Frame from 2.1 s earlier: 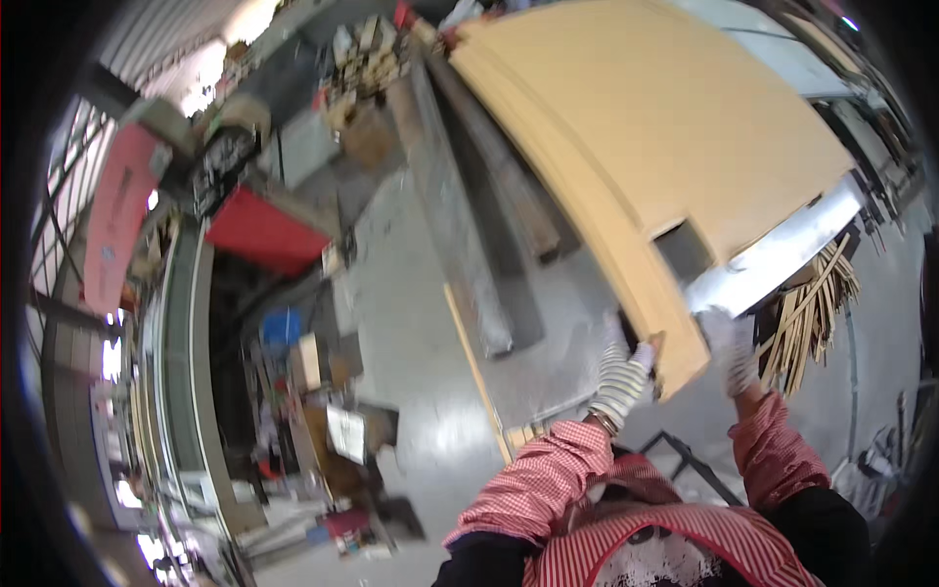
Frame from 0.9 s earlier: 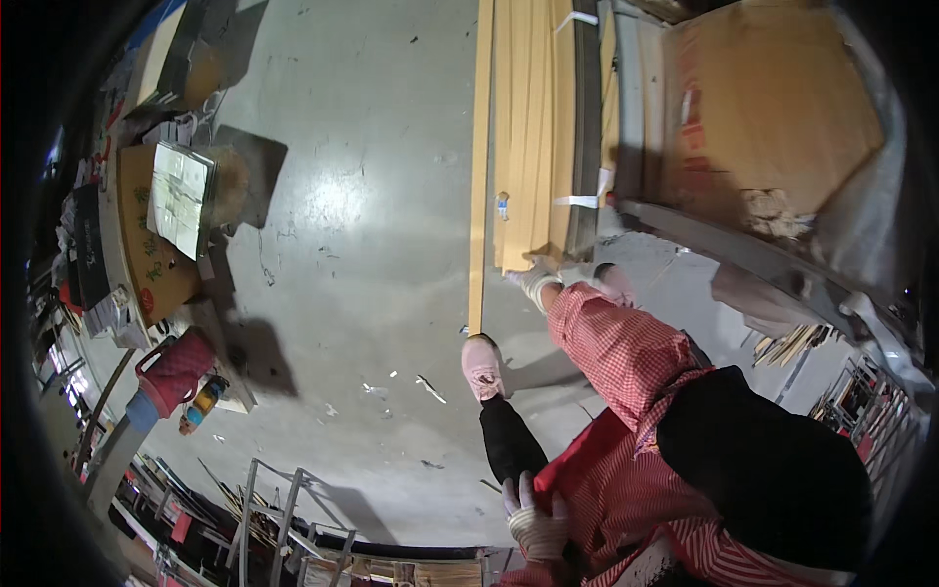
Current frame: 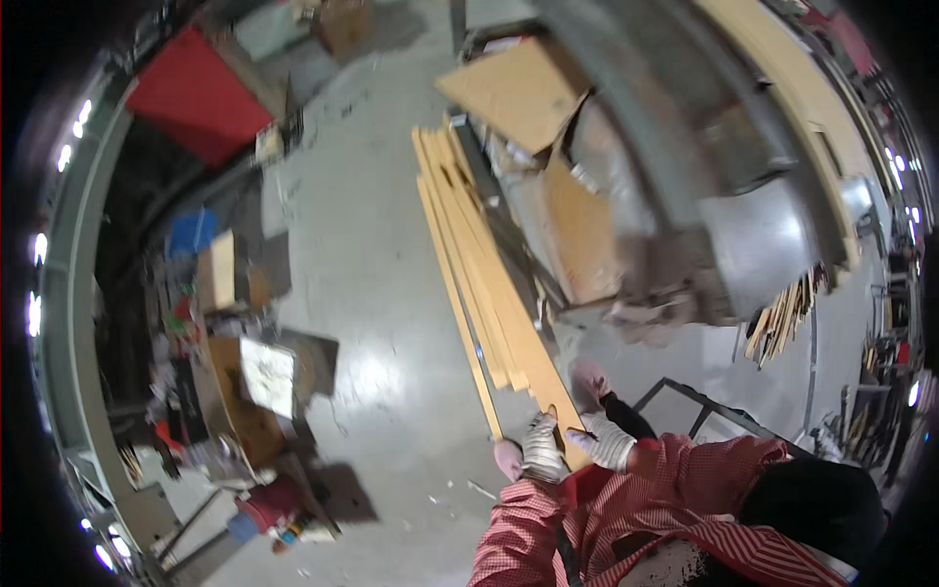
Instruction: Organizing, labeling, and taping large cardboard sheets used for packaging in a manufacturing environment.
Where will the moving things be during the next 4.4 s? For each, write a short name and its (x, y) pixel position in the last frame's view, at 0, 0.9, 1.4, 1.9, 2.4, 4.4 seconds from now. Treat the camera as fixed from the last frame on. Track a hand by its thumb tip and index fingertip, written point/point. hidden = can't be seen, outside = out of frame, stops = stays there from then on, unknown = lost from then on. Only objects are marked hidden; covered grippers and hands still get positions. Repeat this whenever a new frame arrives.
bundle of long tan strips: (800, 117) (800, 117) (800, 117) (764, 30) (745, 39) outside
bundle of long tan strips: (499, 301) (755, 39) (704, 30) (721, 24) (704, 31) outside
left hand: (553, 412)/(556, 408) (781, 111)/(743, 91) (746, 195)/(699, 161) (775, 244)/(737, 196) (762, 204)/(712, 184) (651, 85)/(610, 1)
right hand: (571, 432)/(569, 419) (828, 355)/(831, 306) (788, 225)/(777, 189) (788, 234)/(776, 209) (769, 205)/(754, 191) (798, 226)/(784, 222)

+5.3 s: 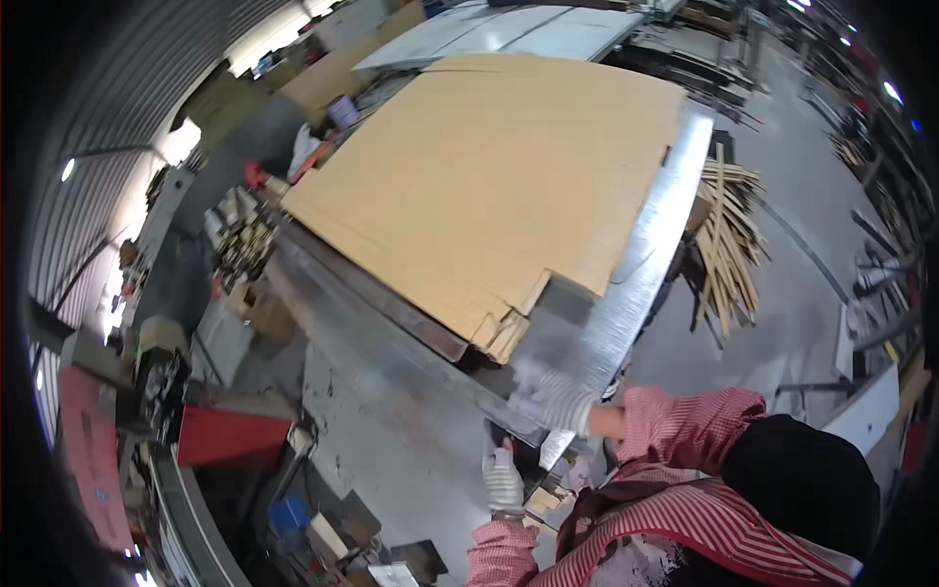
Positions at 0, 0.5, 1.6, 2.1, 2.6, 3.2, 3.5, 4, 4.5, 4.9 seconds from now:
large layer of stacked tan strips: (506, 176) (519, 166) (504, 165) (504, 163) (501, 173) (481, 194) (483, 159) stops
gray square metal tube: (389, 352) (413, 334) (334, 319) (331, 291) (328, 276) (360, 329) (377, 311) (371, 328) (355, 273) (347, 260)
left hand: (507, 440)/(501, 424) (513, 443)/(507, 427) (465, 462)/(480, 461) (467, 443)/(473, 445) (467, 438)/(466, 440) (493, 489)/(479, 483) (565, 469)/(563, 454) (458, 585)/(459, 575) (347, 518)/(353, 515) (300, 462)/(306, 464)
right hand: (513, 403)/(520, 367) (595, 257)/(630, 257) (620, 167)/(635, 178) (658, 134)/(670, 149) (646, 129)/(653, 134) (660, 169)/(648, 154) (492, 407)/(468, 355) (506, 405)/(508, 358) (387, 314)/(405, 289) (386, 289)/(408, 266)

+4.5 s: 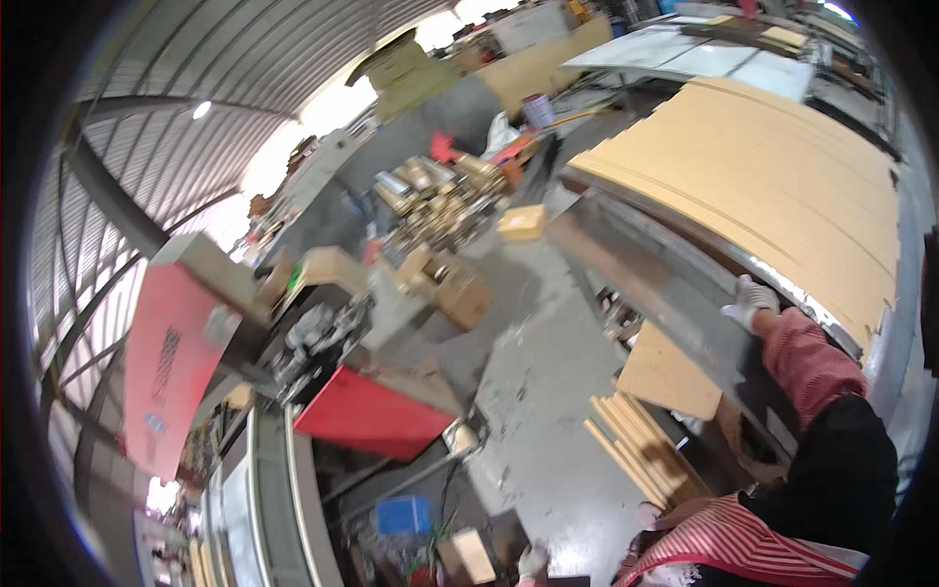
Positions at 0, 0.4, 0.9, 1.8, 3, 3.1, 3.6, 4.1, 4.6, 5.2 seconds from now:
large layer of stacked tan strips: (778, 183) (778, 183) (778, 183) (778, 183) (778, 183) (778, 183) (778, 183) (778, 183) (724, 234) (720, 245)
gray square metal tube: (704, 260) (682, 236) (635, 226) (591, 99) (744, 50) (763, 64) (795, 100) (770, 74) (740, 73) (740, 77)
dark square metal tube: (719, 242) (719, 242) (719, 242) (719, 242) (719, 242) (719, 242) (719, 242) (651, 371) (617, 394) (624, 407)
left hand: (536, 541)/(539, 537) (485, 466)/(489, 469) (576, 239)/(594, 207) (567, 149)/(587, 157) (762, 100)/(769, 100) (779, 113)/(785, 113) (803, 152)/(812, 154) (756, 114)/(760, 118) (736, 107)/(742, 109) (731, 105)/(733, 104)
right hand: (728, 312)/(746, 290) (722, 286)/(749, 268) (643, 279)/(673, 279) (569, 146)/(597, 148) (672, 147)/(678, 149) (652, 147)/(656, 151) (621, 148)/(619, 152) (597, 284)/(557, 305) (560, 301)/(533, 321) (571, 305)/(549, 331)

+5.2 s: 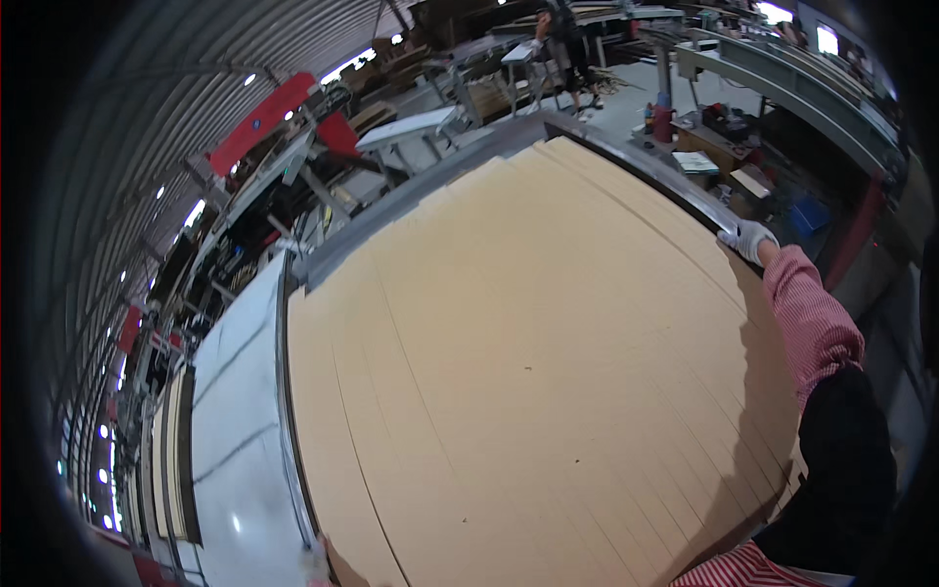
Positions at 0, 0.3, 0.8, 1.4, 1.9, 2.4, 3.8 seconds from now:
large layer of stacked tan strips: (528, 367) (530, 367) (512, 412) (538, 339) (538, 339) (538, 339) (542, 354)
gray square metal tube: (289, 411) (287, 383) (291, 424) stops
dark square metal tube: (660, 176) (639, 161) (684, 195) stops
long rusty metal bar: hidden hidden hidden (589, 469) (532, 468) outside (647, 532)
left hand: (321, 536)/(315, 542) (312, 503)/(296, 506) outside (738, 583)/outside (738, 571)/outside outside unknown
right hand: (719, 236)/(733, 227) (699, 228)/(718, 211) (808, 334)/(801, 329) (618, 482)/(614, 459) (588, 462)/(562, 436) outside (846, 372)/(844, 359)

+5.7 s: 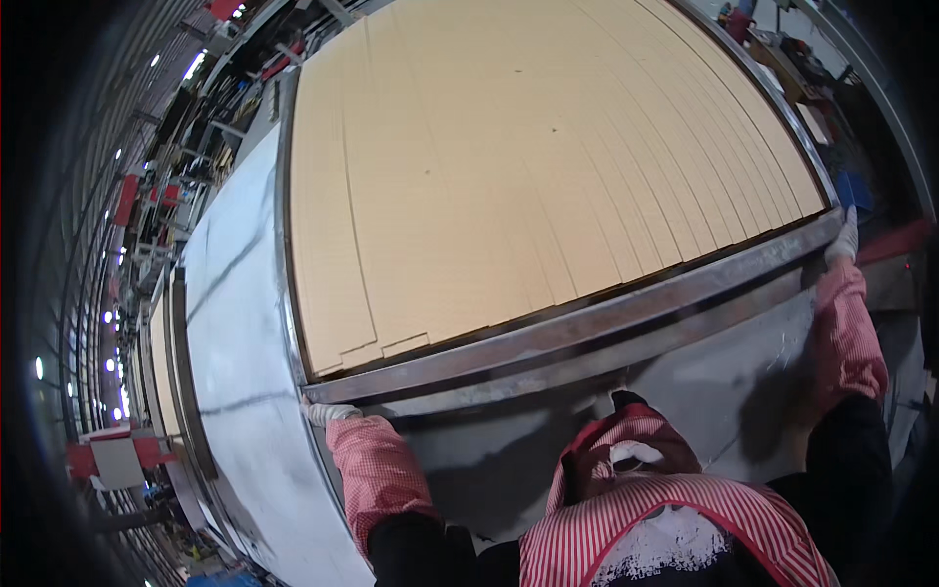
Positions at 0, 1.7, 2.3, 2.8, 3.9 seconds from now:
large layer of stacked tan strips: (521, 147) (538, 211) (521, 190) (529, 188) (544, 220)
gray square metal tube: (286, 235) (286, 235) (286, 235) (270, 231) (258, 212)
dark square metal tube: (763, 81) (763, 81) (763, 81) (739, 72) (726, 69)
long rusty metal bar: (587, 326) (619, 414) (624, 403) (678, 406) (607, 473)
right hand: (845, 215)/(846, 212) (866, 276)/(851, 259) (865, 289)/(850, 280) (787, 181)/(803, 171) (846, 356)/(846, 349)

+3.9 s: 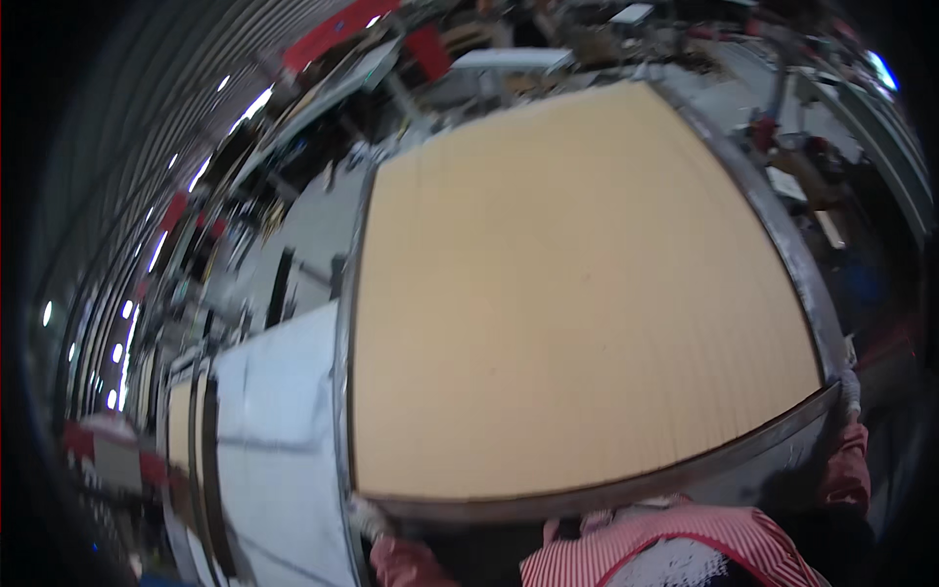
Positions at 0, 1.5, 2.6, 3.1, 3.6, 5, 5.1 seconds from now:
large layer of stacked tan strips: (565, 286) (535, 239) (528, 193) (528, 193) hidden hidden hidden
long rusty metal bar: (616, 495) (604, 405) (648, 459) hidden hidden hidden hidden
right hand: (835, 372)/(836, 367) (803, 279)/(793, 275) (814, 408)/(802, 401) (701, 362)/(695, 359) (787, 498)/(787, 502) (816, 460)/(811, 466) (809, 477)/(806, 481)

